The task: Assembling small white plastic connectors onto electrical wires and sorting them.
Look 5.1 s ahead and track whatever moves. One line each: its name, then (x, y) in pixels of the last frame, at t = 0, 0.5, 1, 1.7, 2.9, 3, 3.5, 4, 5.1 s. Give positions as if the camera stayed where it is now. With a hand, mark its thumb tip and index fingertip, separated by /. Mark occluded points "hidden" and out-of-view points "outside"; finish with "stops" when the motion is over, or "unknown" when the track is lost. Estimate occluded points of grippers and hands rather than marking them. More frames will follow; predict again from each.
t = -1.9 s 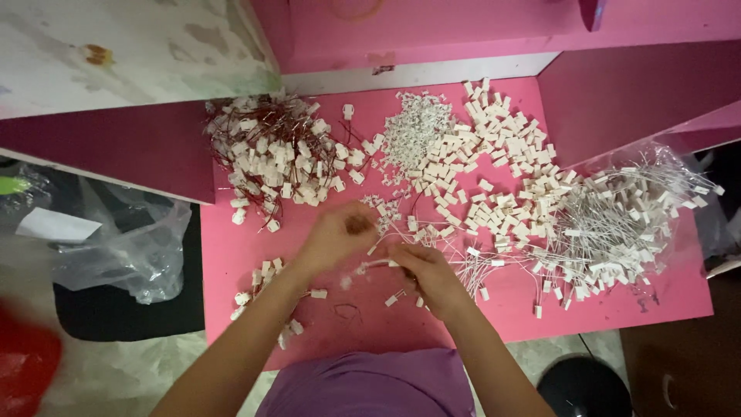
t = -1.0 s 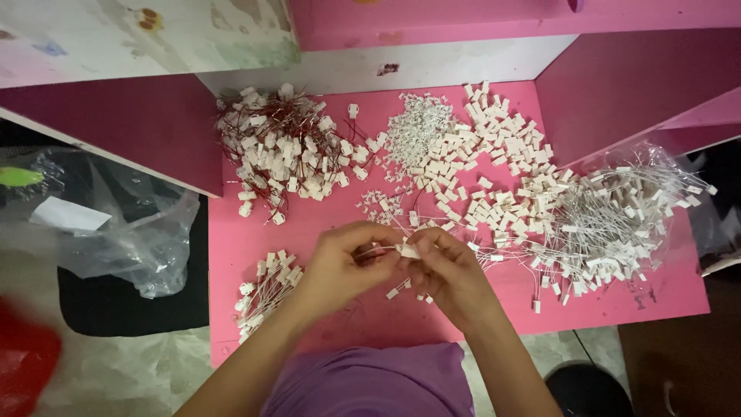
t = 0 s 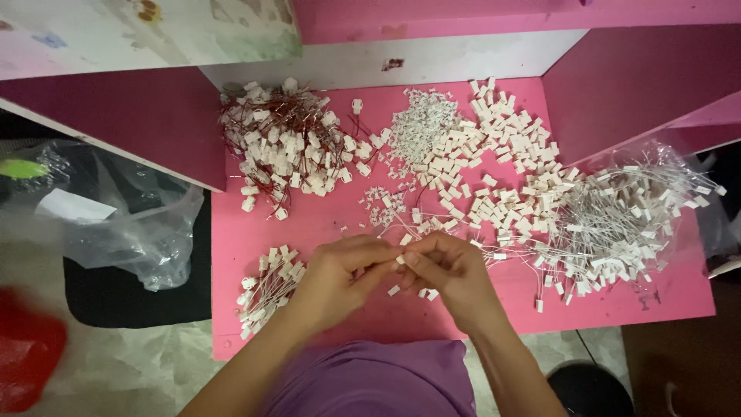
red and white wire assembly with white connectors: (397, 261) (306, 285) (312, 282) (312, 282) hidden hidden hidden hidden hidden
red wire pair with white plug: hidden hidden hidden (368, 235) (399, 270) (390, 276) (379, 307) (414, 263) (407, 266)
small white connector housing: hidden hidden hidden hidden hidden hidden (425, 268) (430, 255) (424, 248)
left hand: (388, 266)/(401, 248) (294, 261)/(291, 257) (329, 169)/(307, 167) (369, 214)/(370, 219) (402, 254)/(394, 264) (392, 245)/(396, 248) (419, 291)/(422, 288) (405, 266)/(409, 265) (399, 266)/(400, 264)
right hand: (411, 254)/(404, 257) (422, 262)/(416, 258) (447, 248)/(442, 236) (428, 187)/(434, 177) (405, 278)/(388, 288) (399, 299)/(383, 310) (440, 259)/(426, 261) (441, 252)/(428, 250) (433, 252)/(424, 223)

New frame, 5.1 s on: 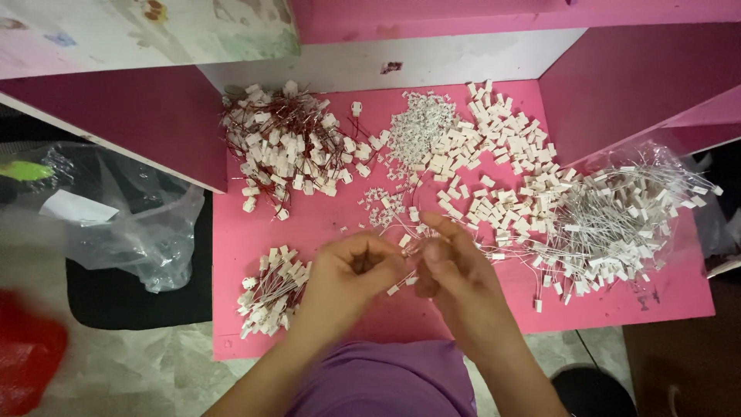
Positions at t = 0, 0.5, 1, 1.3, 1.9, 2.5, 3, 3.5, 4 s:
red wire pair with white plug: (408, 264) (402, 274) (408, 281) (409, 278) (408, 268) (404, 265) (399, 260) (418, 270) (401, 263)
small white connector housing: (424, 247) (429, 275) (428, 269) (434, 258) (429, 253) (422, 252) (415, 254) (452, 255) (426, 255)
left hand: (399, 264)/(400, 263) (388, 282)/(380, 285) (397, 295)/(393, 295) (395, 291)/(395, 289) (397, 278)/(391, 282) (400, 276)/(394, 280) (396, 267)/(397, 266) (369, 251)/(369, 244) (348, 210)/(348, 207)
right hand: (433, 250)/(424, 222) (440, 277)/(423, 262) (440, 272)/(427, 250) (446, 254)/(430, 239) (442, 250)/(426, 236) (433, 251)/(419, 236) (422, 253)/(410, 243) (465, 252)/(458, 250) (432, 249)/(426, 250)

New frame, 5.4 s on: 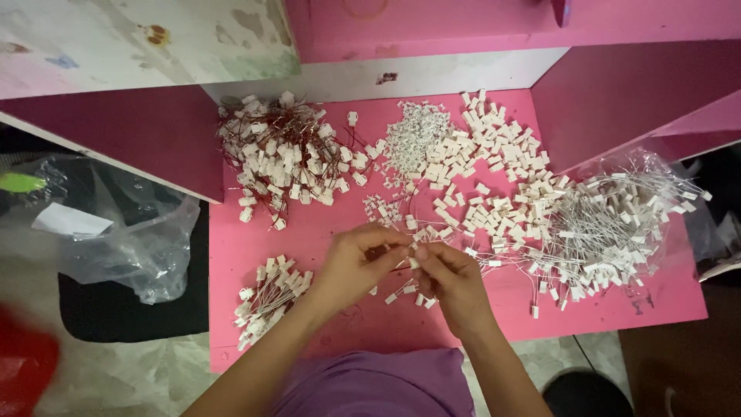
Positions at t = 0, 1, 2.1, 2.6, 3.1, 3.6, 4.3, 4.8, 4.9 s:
red wire pair with white plug: (401, 266) (404, 262) (404, 280) (410, 273) (418, 279) (421, 334) (450, 367) (434, 291) (433, 292)
small white connector housing: (413, 261) (415, 259) (410, 279) (417, 271) (427, 276) (424, 314) (437, 334) (459, 272) (456, 270)
white wire pair with white plug: hidden hidden hidden hidden (409, 288) (408, 287) (415, 268) (429, 257) (417, 256)
left hand: (401, 253)/(410, 242) (410, 274)/(412, 261) (405, 291)/(405, 279) (407, 285)/(410, 275) (414, 286)/(411, 279) (400, 286)/(400, 285) (403, 243)/(412, 237) (427, 271)/(427, 266) (423, 271)/(427, 264)
right hand: (422, 252)/(410, 257) (432, 255)/(428, 256) (421, 271)/(424, 279) (434, 269)/(427, 264) (442, 272)/(436, 272) (416, 299)/(410, 296) (425, 311)/(420, 327) (461, 247)/(449, 239) (460, 246)/(451, 241)

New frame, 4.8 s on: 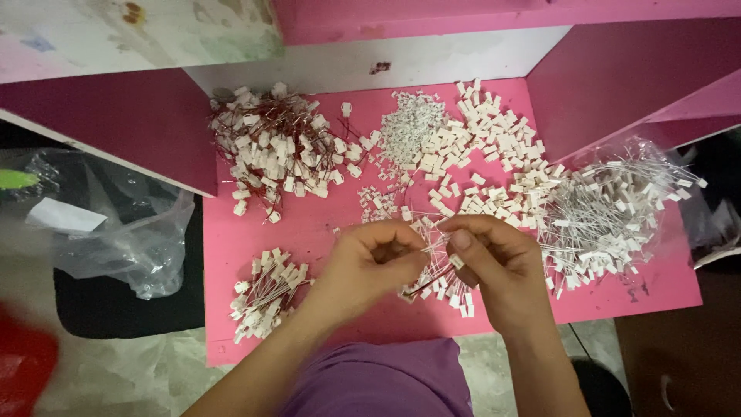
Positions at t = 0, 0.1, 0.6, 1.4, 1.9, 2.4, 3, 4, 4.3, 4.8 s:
red wire pair with white plug: (431, 281) (430, 283) (430, 256) (423, 254) (412, 253) (414, 252) (404, 250) (396, 250) (395, 252) (391, 248)
small white connector housing: (456, 262) (453, 259) (449, 249) (440, 251) (426, 251) (429, 248) (434, 243) (418, 244) (411, 247) (403, 241)
white wire pair with white plug: (426, 247) (414, 246) (393, 234) (400, 237) (407, 240) (408, 237) (395, 249) (390, 250) stops
left hand: (424, 261)/(424, 257) (420, 261)/(424, 254) (416, 260)/(410, 266) (412, 258)/(410, 254) (415, 255)/(418, 247) (416, 256)/(416, 238) (409, 256)/(404, 255) (405, 253)/(404, 255) (403, 258)/(401, 259) (398, 257)/(397, 254)
right hand: (459, 236)/(446, 229) (457, 236)/(448, 231) (463, 231)/(446, 233) (447, 231)/(435, 236) (437, 232)/(423, 242) (443, 231)/(429, 235) (452, 229)/(433, 232) (429, 235)/(419, 234) (423, 239)/(413, 237) (413, 243)/(403, 240)

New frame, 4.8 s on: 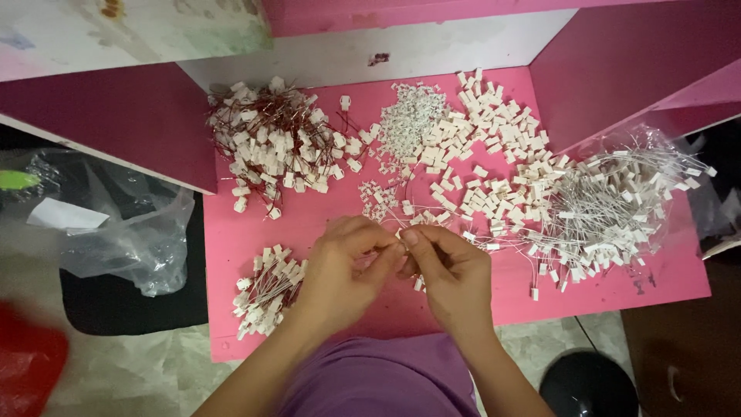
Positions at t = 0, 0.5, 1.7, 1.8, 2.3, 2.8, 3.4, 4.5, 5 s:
red wire pair with white plug: (389, 242) (409, 258) (378, 236) (381, 238) (391, 236) (298, 283) (298, 281) hidden hidden
small white connector housing: (402, 235) (434, 244) (406, 232) (409, 234) (402, 233) (318, 281) (318, 280) hidden hidden
white wire pair with white plug: (386, 244) (410, 255) (378, 234) (381, 236) (390, 236) (298, 281) (297, 279) hidden hidden
red wire pair with white plug: hidden hidden hidden hidden hidden hidden (308, 185) (397, 218) (383, 255)
left hand: (396, 251)/(395, 249) (356, 226)/(359, 214) (393, 244)/(399, 219) (397, 249)/(404, 224) (392, 243)/(393, 228) (294, 279)/(289, 277) (319, 200)/(313, 191) (385, 235)/(380, 207) (390, 224)/(397, 216)
right hand: (412, 237)/(402, 234) (441, 228)/(431, 239) (423, 225)/(416, 222) (425, 227)/(420, 223) (417, 226)/(416, 226) (407, 252)/(400, 255) (457, 202)/(455, 196) (394, 244)/(389, 239) (420, 242)/(411, 238)

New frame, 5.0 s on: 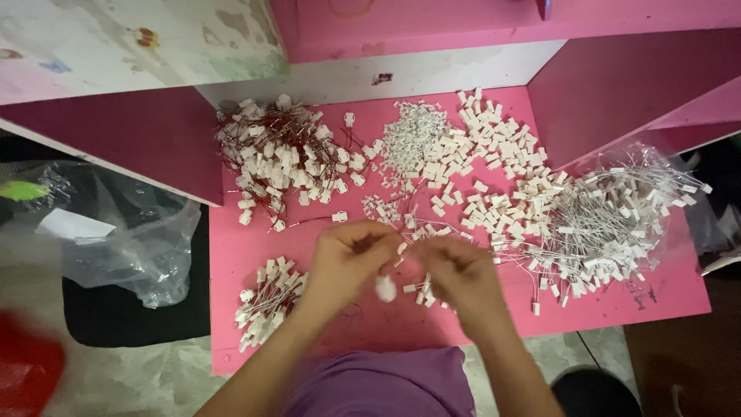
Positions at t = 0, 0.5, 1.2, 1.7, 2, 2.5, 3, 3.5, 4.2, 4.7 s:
red wire pair with white plug: (386, 269) (398, 262) (409, 259) (419, 250) (413, 245) (404, 249) (414, 257) (412, 253) (408, 246) (397, 264)
left hand: (393, 238)/(399, 230) (408, 256)/(414, 253) (411, 262)/(421, 267) (409, 250)/(411, 240) (408, 255)/(412, 255) (392, 253)/(394, 252) (405, 270)/(399, 270) (402, 262)/(404, 262) (405, 256)/(399, 256) (402, 252)/(410, 252)
right hand: (421, 256)/(413, 252) (433, 240)/(425, 242) (439, 238)/(427, 237) (439, 243)/(432, 246) (430, 243)/(424, 241) (429, 247)/(416, 229) (436, 238)/(420, 226) (440, 234)/(431, 225) (428, 238)/(426, 228) (435, 239)/(427, 227)

